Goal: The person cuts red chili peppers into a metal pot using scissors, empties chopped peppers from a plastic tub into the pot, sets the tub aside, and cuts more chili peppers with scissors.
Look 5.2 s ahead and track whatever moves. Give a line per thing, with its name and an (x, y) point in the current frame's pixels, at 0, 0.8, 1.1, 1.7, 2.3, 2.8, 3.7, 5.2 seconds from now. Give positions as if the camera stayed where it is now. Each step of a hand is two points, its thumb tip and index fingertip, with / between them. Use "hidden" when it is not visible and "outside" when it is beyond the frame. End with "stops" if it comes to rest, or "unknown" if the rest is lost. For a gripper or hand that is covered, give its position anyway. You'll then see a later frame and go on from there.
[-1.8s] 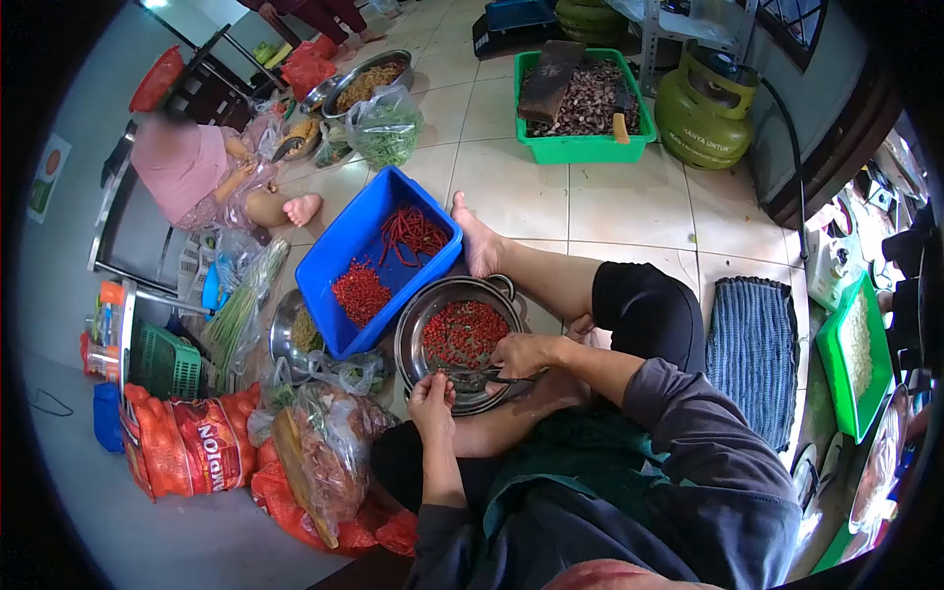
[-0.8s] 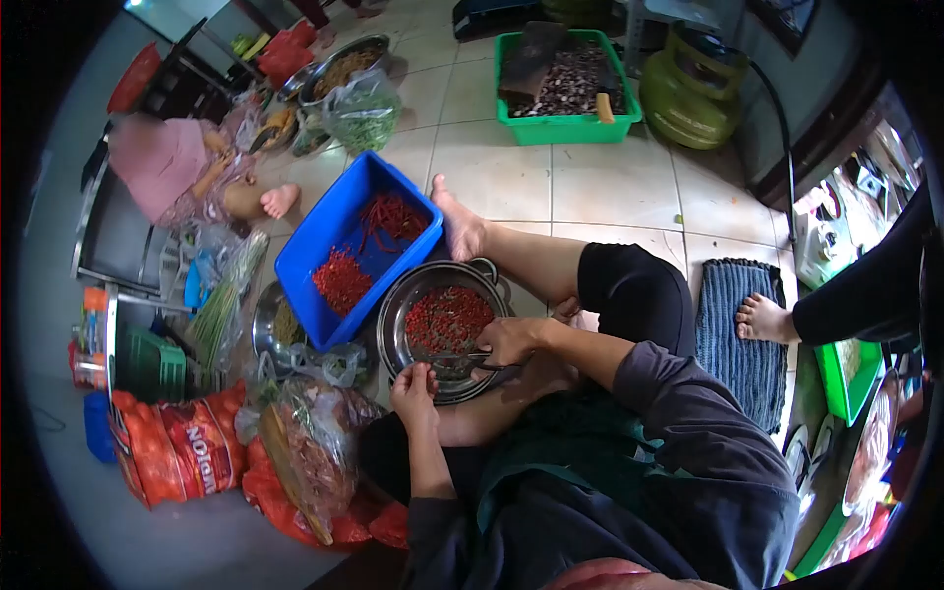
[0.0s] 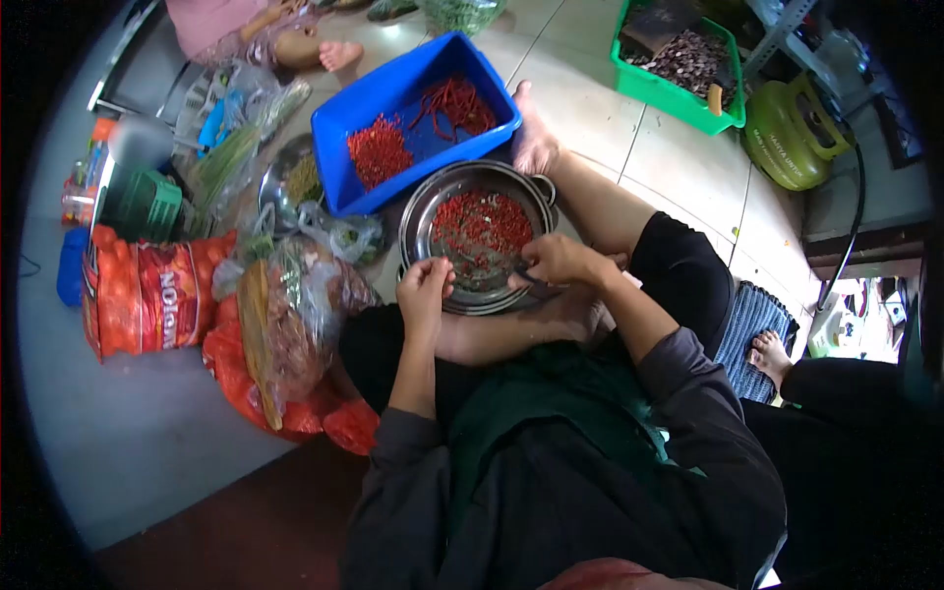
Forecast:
black-handled metal scissors: (504, 264) (497, 242) (507, 220) (514, 230) (509, 232) hidden outside (515, 245)
short red chili stub: (447, 276) (418, 250) hidden hidden hidden hidden hidden hidden
left hand: (441, 259)/(444, 262) (427, 246)/(424, 243) (434, 255)/(431, 247) (462, 270)/(459, 261) (475, 282)/(473, 273) (476, 278)/(473, 271) (476, 279)/(473, 272) (454, 128)/(442, 113)
right hand: (514, 284)/(537, 268) (530, 257)/(538, 238) (530, 245)/(537, 220) (535, 256)/(542, 232) (532, 258)/(539, 233) outside (489, 30)/outside (550, 263)/(552, 234)

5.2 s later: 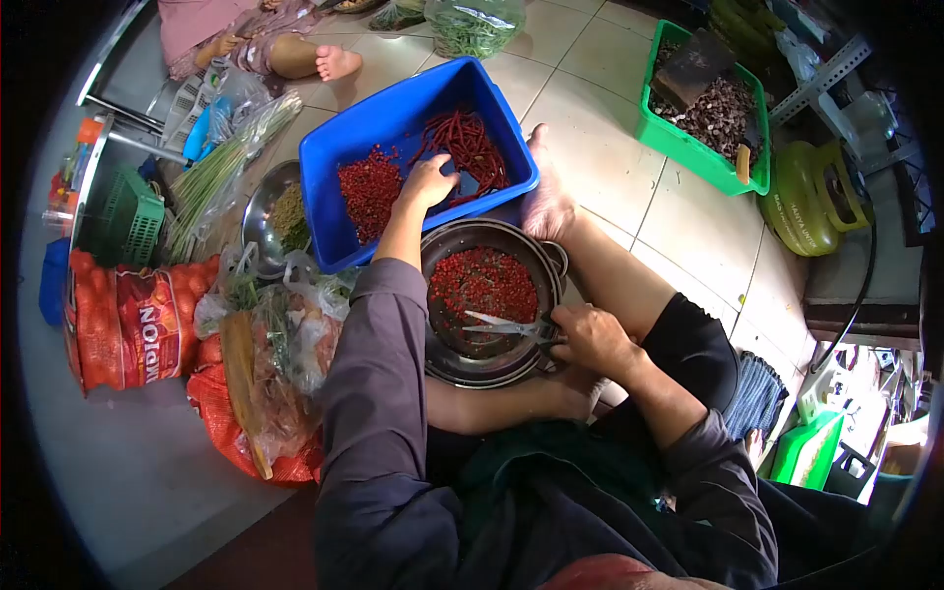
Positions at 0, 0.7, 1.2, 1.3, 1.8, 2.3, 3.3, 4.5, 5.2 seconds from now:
black-handled metal scissors: (522, 329) (531, 315) (524, 346) (524, 352) stops
long red chili pepper: hidden (421, 160) (450, 337) (453, 351) (461, 360) stops
left hand: (460, 178)/(447, 156) (423, 173)/(416, 164) (453, 351)/(452, 318) (455, 364)/(456, 331) (462, 370)/(463, 339) stops
right hand: (558, 351)/(563, 320) (552, 342)/(562, 317) (532, 384)/(558, 364) (532, 388)/(556, 368) (538, 388)/(556, 373) (534, 382)/(561, 369) stops

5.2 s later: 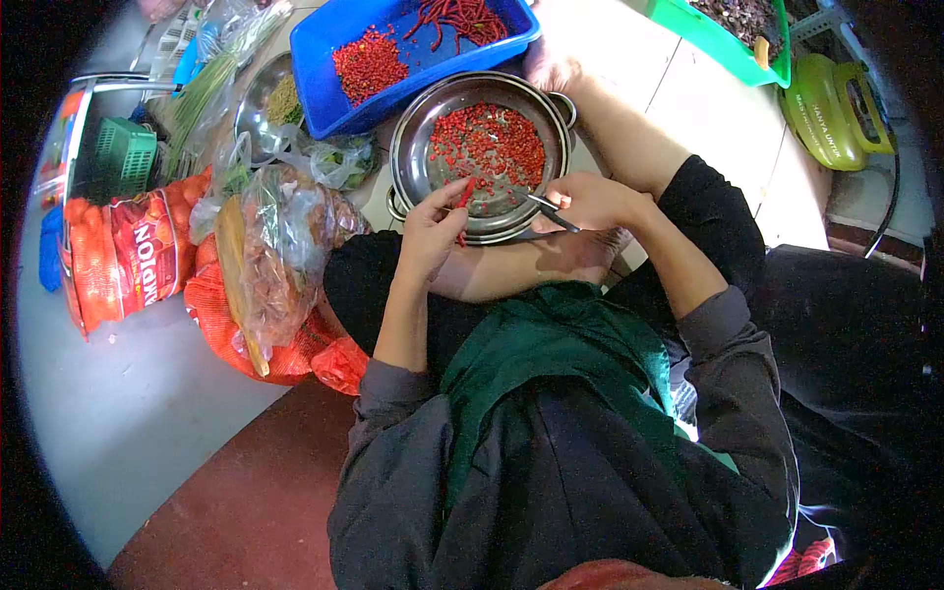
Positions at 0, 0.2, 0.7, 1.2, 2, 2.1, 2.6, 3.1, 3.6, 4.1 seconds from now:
left hand: (465, 213)/(467, 185) (468, 212)/(469, 186) (468, 207)/(468, 183) (466, 203)/(465, 182) (473, 202)/(469, 185) (473, 202)/(470, 185) (472, 198)/(470, 185) (468, 193)/(466, 181) stops

